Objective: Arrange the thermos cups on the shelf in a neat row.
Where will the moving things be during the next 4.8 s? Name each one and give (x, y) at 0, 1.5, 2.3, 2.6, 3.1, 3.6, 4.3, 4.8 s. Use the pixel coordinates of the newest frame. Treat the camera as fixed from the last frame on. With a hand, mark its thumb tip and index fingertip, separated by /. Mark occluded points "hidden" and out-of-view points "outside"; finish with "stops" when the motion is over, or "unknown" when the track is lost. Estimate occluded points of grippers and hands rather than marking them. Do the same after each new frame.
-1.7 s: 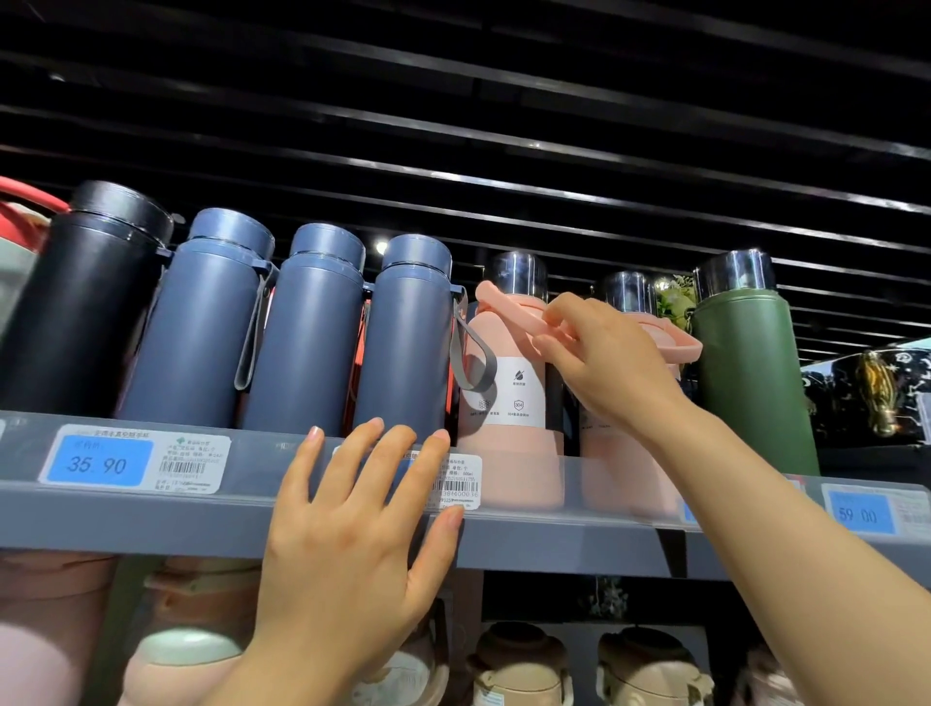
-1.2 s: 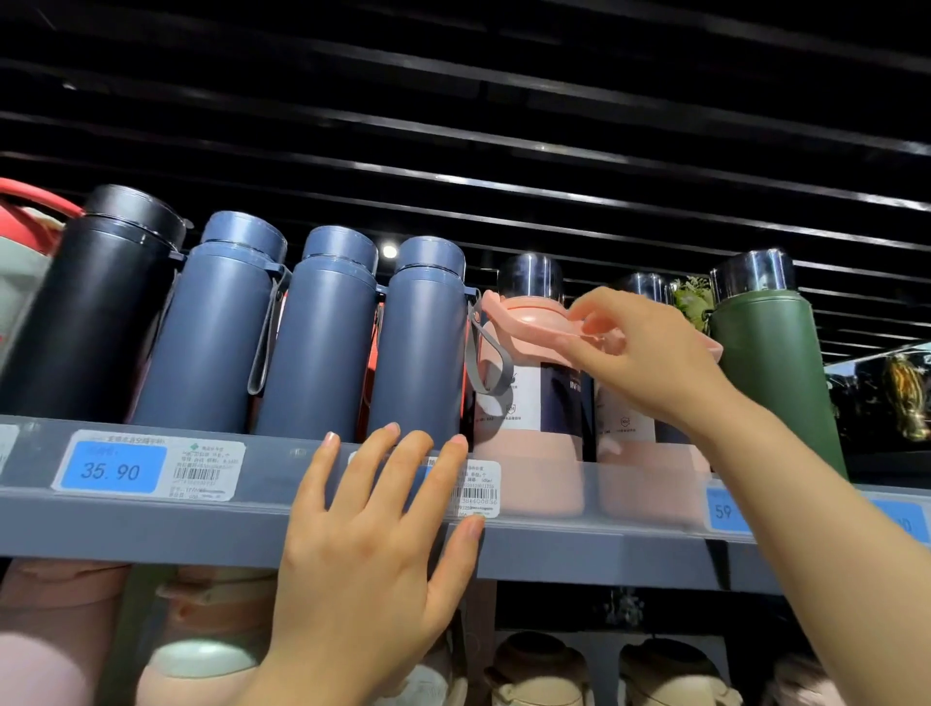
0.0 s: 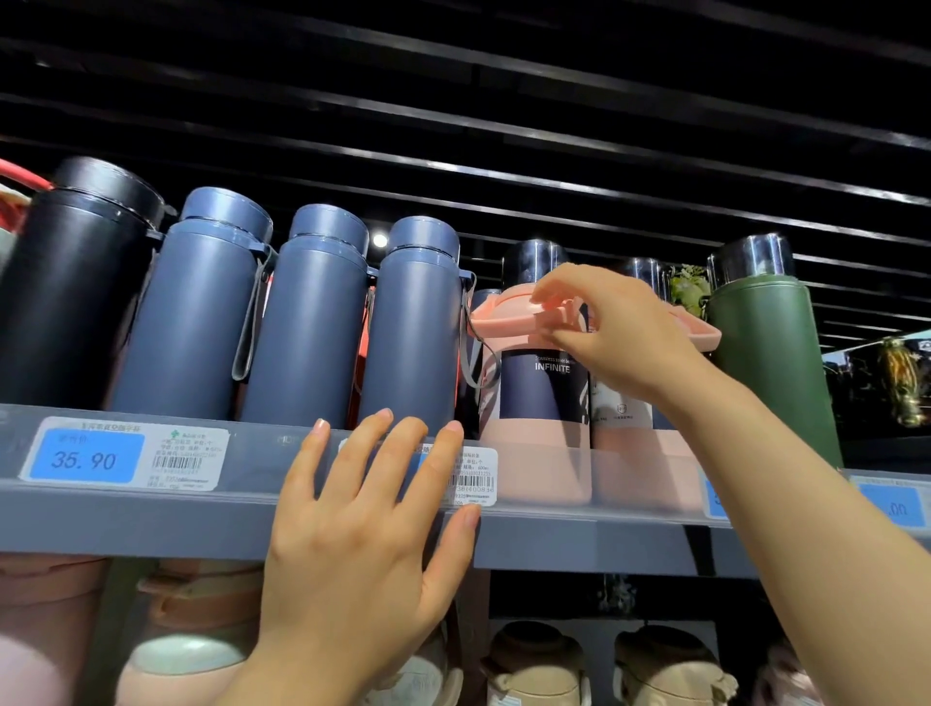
pink sports thermos: (535, 378) (525, 373) (530, 373) (531, 372) (540, 371) (547, 370) stops
right hand: (541, 324)/(531, 305) (492, 400)/(589, 312) (474, 396)/(587, 300) (498, 410)/(592, 310) (486, 403)/(593, 301) (493, 402)/(603, 303) (504, 391)/(614, 298) (486, 398)/(608, 302)

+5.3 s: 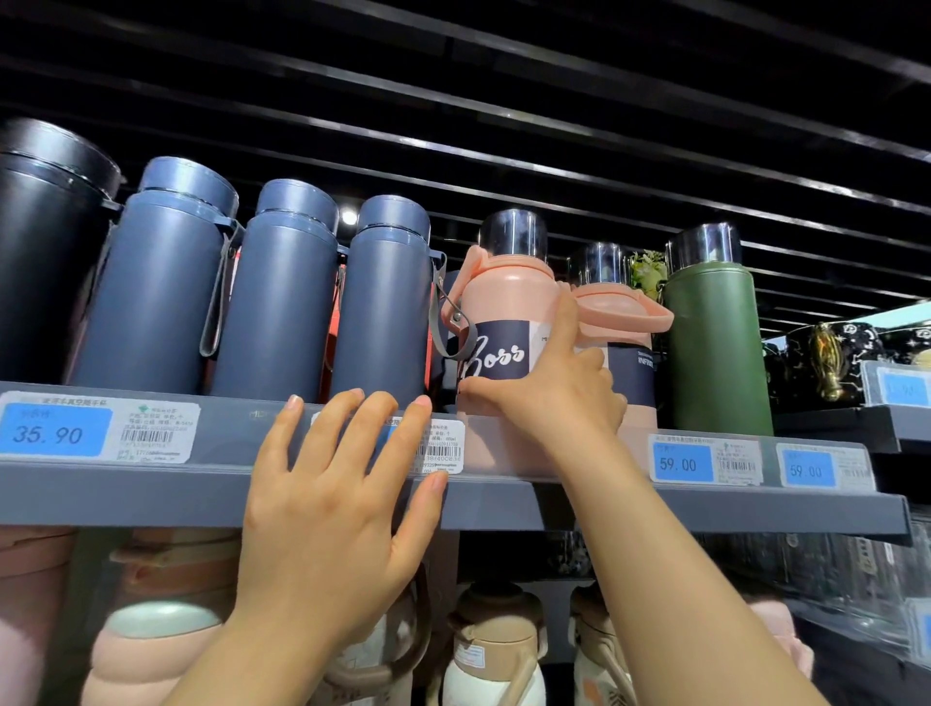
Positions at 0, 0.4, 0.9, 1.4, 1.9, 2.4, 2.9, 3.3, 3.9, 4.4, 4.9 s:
right hand: (459, 381)/(571, 293) (462, 381)/(571, 290) (475, 394)/(569, 288) (589, 377)/(651, 303) (599, 346)/(652, 293) (591, 320)/(625, 306) (579, 324)/(600, 301) (599, 384)/(649, 294) (576, 391)/(659, 306) (577, 386)/(668, 298) (586, 380)/(660, 285)

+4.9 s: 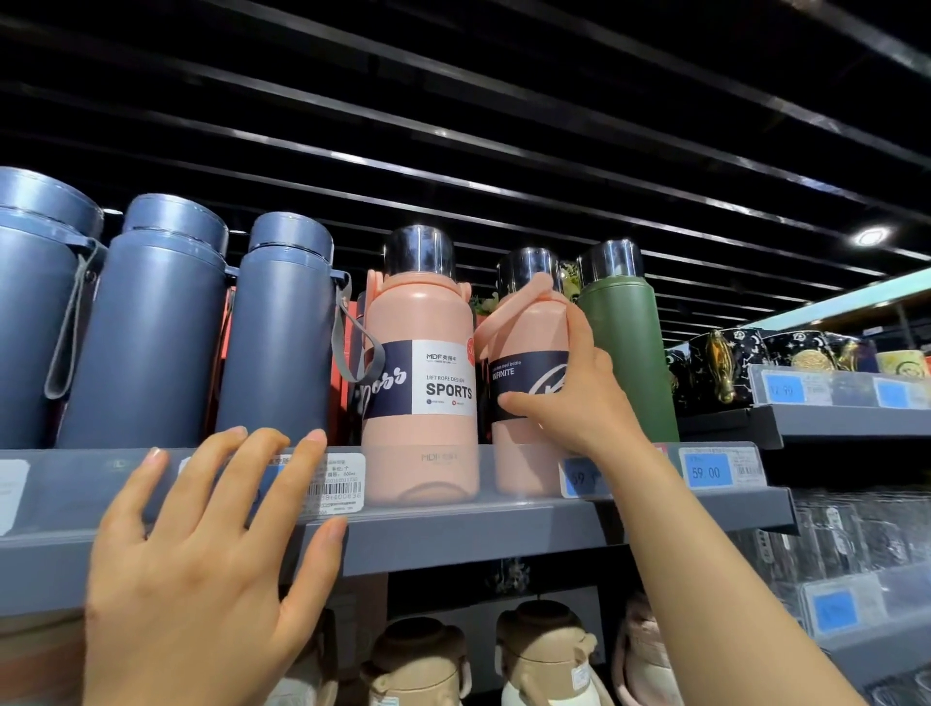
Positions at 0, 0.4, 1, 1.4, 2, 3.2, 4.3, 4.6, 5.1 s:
left hand: (316, 505)/(290, 440) (317, 507)/(290, 439) (312, 502)/(289, 437) (312, 506)/(289, 437) (318, 503)/(292, 439) (514, 488)/(485, 424) (514, 484)/(476, 433) stops
right hand: (502, 398)/(568, 300) (505, 399)/(553, 305) (492, 387)/(546, 288) (489, 385)/(553, 294) (494, 401)/(584, 320) (612, 380)/(675, 309) (602, 389)/(674, 320) (616, 397)/(683, 323) (614, 404)/(678, 332)

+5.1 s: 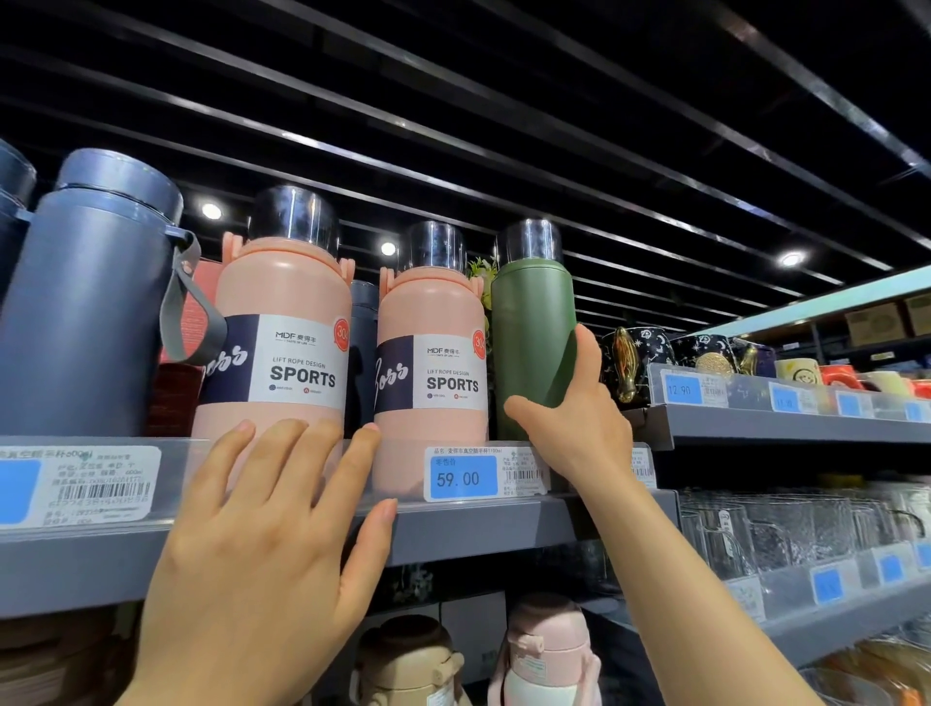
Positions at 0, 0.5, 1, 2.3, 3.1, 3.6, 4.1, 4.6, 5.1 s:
green thermos: (534, 349) (538, 348) (538, 347) (553, 350) hidden hidden hidden hidden hidden
left hand: (362, 492)/(333, 429) (363, 496)/(338, 432) (368, 501)/(339, 433) (370, 520)/(349, 435) unknown
right hand: (508, 399)/(579, 325) (511, 402)/(583, 327) (517, 405)/(590, 332) (518, 405)/(578, 352) unknown

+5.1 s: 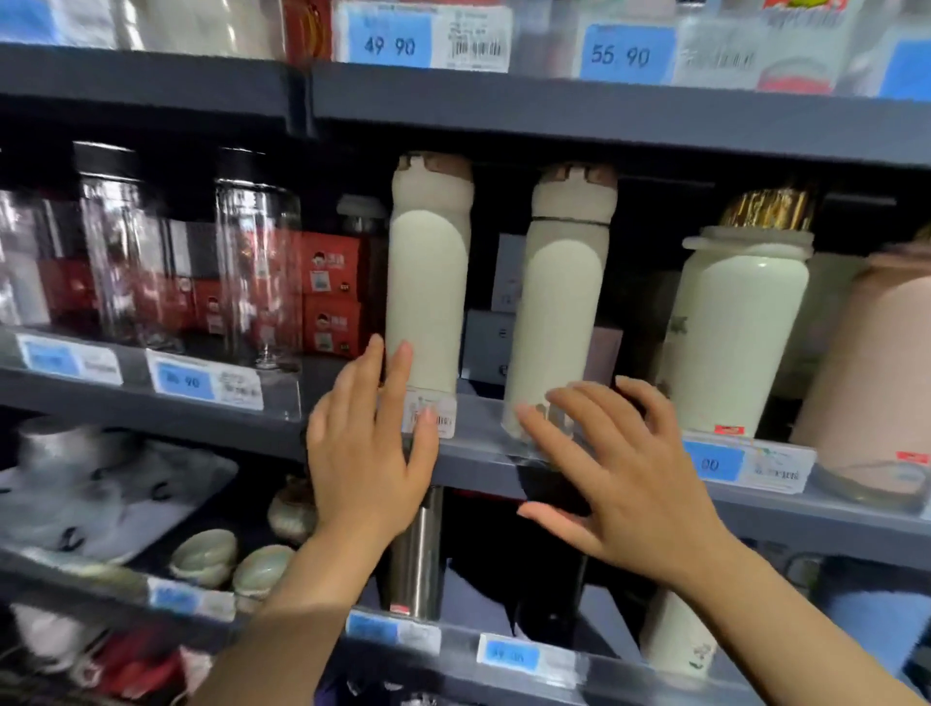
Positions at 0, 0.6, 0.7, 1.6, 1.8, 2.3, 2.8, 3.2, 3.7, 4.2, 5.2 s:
cream capybara thermos: (426, 284) (429, 279) (429, 279) (431, 279) (416, 277) (419, 276) (413, 276) (412, 274) (407, 275) stops
left hand: (419, 403)/(393, 338) (481, 326)/(383, 223) (472, 324)/(388, 229) (476, 335)/(405, 214) (448, 326)/(369, 206) (468, 340)/(399, 233) (442, 338)/(383, 228) (440, 341)/(380, 248) (434, 338)/(371, 245) (435, 342)/(368, 253) (415, 415)/(423, 363)
right hand: (524, 489)/(534, 399) (509, 483)/(514, 396) (500, 479)/(512, 393) (501, 480)/(511, 395) (502, 479)/(511, 395) (505, 478)/(513, 394) (508, 477)/(514, 395) (507, 478)/(514, 395) (504, 476)/(514, 394) (486, 488)/(512, 398) (509, 338)/(622, 243)

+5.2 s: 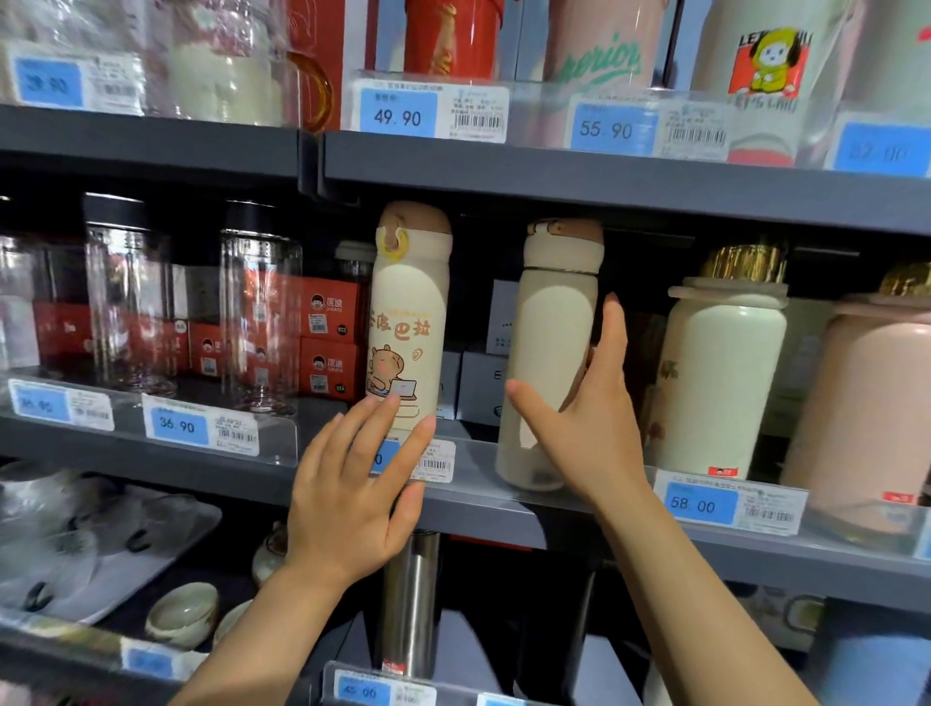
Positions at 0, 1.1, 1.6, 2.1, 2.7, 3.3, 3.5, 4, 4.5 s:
cream capybara thermos: (548, 354) (546, 352) (544, 349) (535, 345) stops
left hand: (415, 459)/(422, 406) (413, 460)/(419, 410) (413, 460)/(419, 410) (412, 462)/(420, 411) (413, 461)/(419, 410) (413, 461)/(420, 410) (412, 462)/(419, 411) (412, 461)/(419, 410) (558, 501)/(567, 437)
right hand: (507, 382)/(612, 291) (513, 390)/(604, 293) (502, 388)/(599, 298) (491, 389)/(597, 303) (495, 386)/(593, 306) (469, 389)/(588, 306) (494, 391)/(589, 304) (484, 389)/(585, 305) (663, 421)/(738, 351)

